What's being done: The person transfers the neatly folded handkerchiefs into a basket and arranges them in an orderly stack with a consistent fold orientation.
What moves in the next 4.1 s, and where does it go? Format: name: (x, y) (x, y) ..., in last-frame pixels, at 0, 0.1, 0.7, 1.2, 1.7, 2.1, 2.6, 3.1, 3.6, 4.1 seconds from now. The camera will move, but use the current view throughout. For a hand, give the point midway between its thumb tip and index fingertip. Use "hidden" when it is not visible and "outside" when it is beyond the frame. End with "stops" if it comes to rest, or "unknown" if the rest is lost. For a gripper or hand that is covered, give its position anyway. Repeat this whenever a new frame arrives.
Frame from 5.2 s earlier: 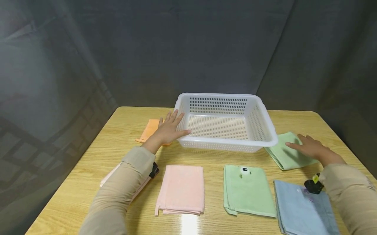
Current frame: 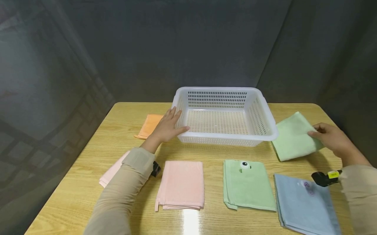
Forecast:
plain light green folded handkerchief: (296, 137) (296, 137) (299, 135) (302, 133) (304, 131) (305, 127) (306, 123) (307, 118) (309, 113) (309, 111)
right hand: (316, 131) (317, 131) (320, 129) (324, 128) (323, 125) (326, 122) (329, 119) (331, 113) (336, 108) (337, 106)

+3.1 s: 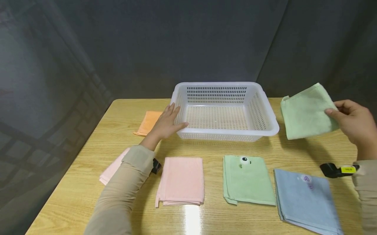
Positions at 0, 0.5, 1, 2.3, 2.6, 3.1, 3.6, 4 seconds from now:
plain light green folded handkerchief: (308, 113) (310, 108) (310, 106) (303, 98) (300, 97) (293, 97) (287, 98) hidden
right hand: (332, 108) (338, 103) (339, 101) (332, 94) (328, 93) (319, 93) (311, 94) unknown

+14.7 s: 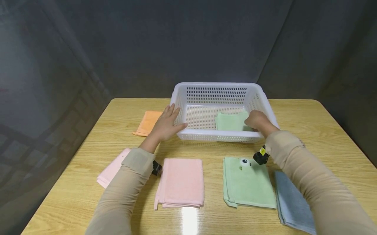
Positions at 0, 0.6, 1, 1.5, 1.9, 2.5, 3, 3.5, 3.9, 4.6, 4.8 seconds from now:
right hand: (253, 123) (249, 117) (251, 113) (254, 115) (258, 119) (266, 131) (269, 142) (272, 153) (275, 158) (277, 167) (277, 169)

